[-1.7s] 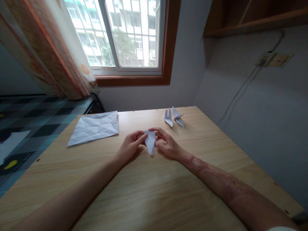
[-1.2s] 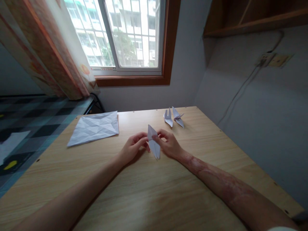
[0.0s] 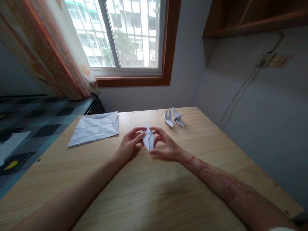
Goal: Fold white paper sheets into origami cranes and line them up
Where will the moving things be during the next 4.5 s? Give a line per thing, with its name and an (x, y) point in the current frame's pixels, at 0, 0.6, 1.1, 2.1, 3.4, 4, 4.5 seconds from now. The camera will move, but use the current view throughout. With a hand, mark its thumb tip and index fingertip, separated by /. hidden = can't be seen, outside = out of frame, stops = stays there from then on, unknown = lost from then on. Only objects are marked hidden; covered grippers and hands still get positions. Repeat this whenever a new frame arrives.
left hand: (146, 133)/(147, 130) (147, 135)/(148, 132) (147, 135)/(149, 133) (151, 139)/(149, 147) (151, 138)/(147, 147) (151, 138)/(148, 146) (152, 139)/(150, 146)
right hand: (149, 156)/(149, 129) (149, 151)/(148, 133) (152, 145)/(148, 135) (154, 137)/(155, 141) (161, 133)/(161, 130) (160, 131)/(162, 132) (160, 131)/(163, 129)

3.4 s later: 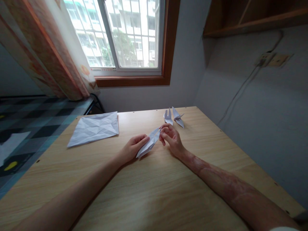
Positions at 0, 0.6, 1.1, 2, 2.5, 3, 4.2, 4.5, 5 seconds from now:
white origami paper crane: (150, 142) (150, 142) (151, 142) (151, 140) (148, 134) (150, 141) (151, 137) (150, 135) (153, 134)
left hand: (151, 138)/(147, 147) (151, 138)/(148, 146) (152, 139)/(150, 146) (150, 136)/(147, 144) (147, 135)/(146, 139) (152, 142)/(152, 143) (151, 139)/(149, 140) stops
right hand: (160, 132)/(161, 130) (160, 130)/(162, 132) (160, 131)/(163, 129) (161, 128)/(166, 141) (151, 142)/(150, 142) (152, 145)/(153, 151) (149, 142)/(153, 144) (149, 142)/(151, 141) (155, 139)/(154, 138)

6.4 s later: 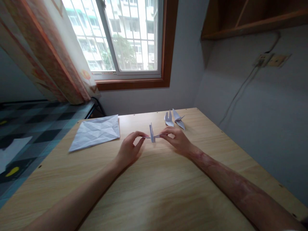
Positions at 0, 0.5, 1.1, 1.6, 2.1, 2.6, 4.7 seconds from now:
white origami paper crane: (153, 135) (185, 115) (192, 116) (189, 121) (187, 118) (188, 119) (188, 116)
creased white paper sheet: (96, 132) (96, 132) (96, 132) (96, 132) (96, 132) (96, 132) (110, 128)
left hand: (144, 137)/(146, 137) (147, 143)/(148, 139) (147, 144)/(149, 141) (148, 145)/(149, 142) (148, 145)/(149, 142) (149, 145)/(149, 143) (124, 133)/(128, 130)
right hand: (160, 135)/(159, 137) (185, 114)/(188, 113) (192, 119)/(196, 119) (189, 124)/(190, 120) (188, 126)/(187, 122) (190, 122)/(190, 122) (160, 147)/(156, 139)

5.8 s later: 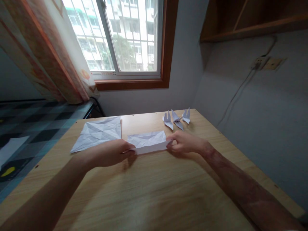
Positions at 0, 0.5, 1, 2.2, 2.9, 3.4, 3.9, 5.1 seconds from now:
creased white paper sheet: (148, 142) (152, 144) (154, 146) (154, 152) (153, 151) (153, 150) (157, 156) (150, 154)
left hand: (136, 153)/(128, 160) (141, 145)/(133, 151) (140, 148)/(136, 136) (147, 157)/(144, 148) (146, 160)/(147, 146) (143, 154)/(144, 153) (148, 162)/(154, 151) (148, 162)/(156, 155)
right hand: (171, 146)/(173, 150) (168, 140)/(174, 145) (170, 144)/(169, 130) (164, 161)/(160, 143) (170, 153)/(163, 139) (170, 142)/(168, 141) (168, 145)/(166, 141) (167, 160)/(153, 158)

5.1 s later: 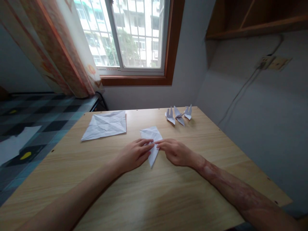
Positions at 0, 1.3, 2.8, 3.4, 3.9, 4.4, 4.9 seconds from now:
left hand: (150, 152)/(157, 147) (147, 146)/(151, 140) (146, 155)/(155, 144) (146, 138)/(150, 134) (143, 139)/(147, 136) (144, 138)/(144, 138) (143, 148)/(151, 143)
right hand: (168, 152)/(155, 149) (166, 143)/(167, 139) (160, 151)/(154, 144) (156, 139)/(159, 126) (163, 136)/(156, 130) (155, 145)/(150, 135) (159, 147)/(150, 140)

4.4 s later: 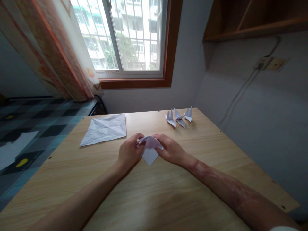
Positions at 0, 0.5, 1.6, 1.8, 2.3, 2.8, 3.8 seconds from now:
left hand: (144, 141)/(144, 142) (144, 152)/(152, 147) (150, 150)/(151, 145) (146, 143)/(146, 145) (149, 148)/(152, 149) (147, 143)/(148, 141) (147, 144)/(145, 140)
right hand: (156, 149)/(150, 138) (160, 150)/(151, 143) (160, 146)/(164, 147) (159, 149)/(165, 152) (160, 144)/(161, 138) (159, 147)/(153, 142) (157, 148)/(153, 145)

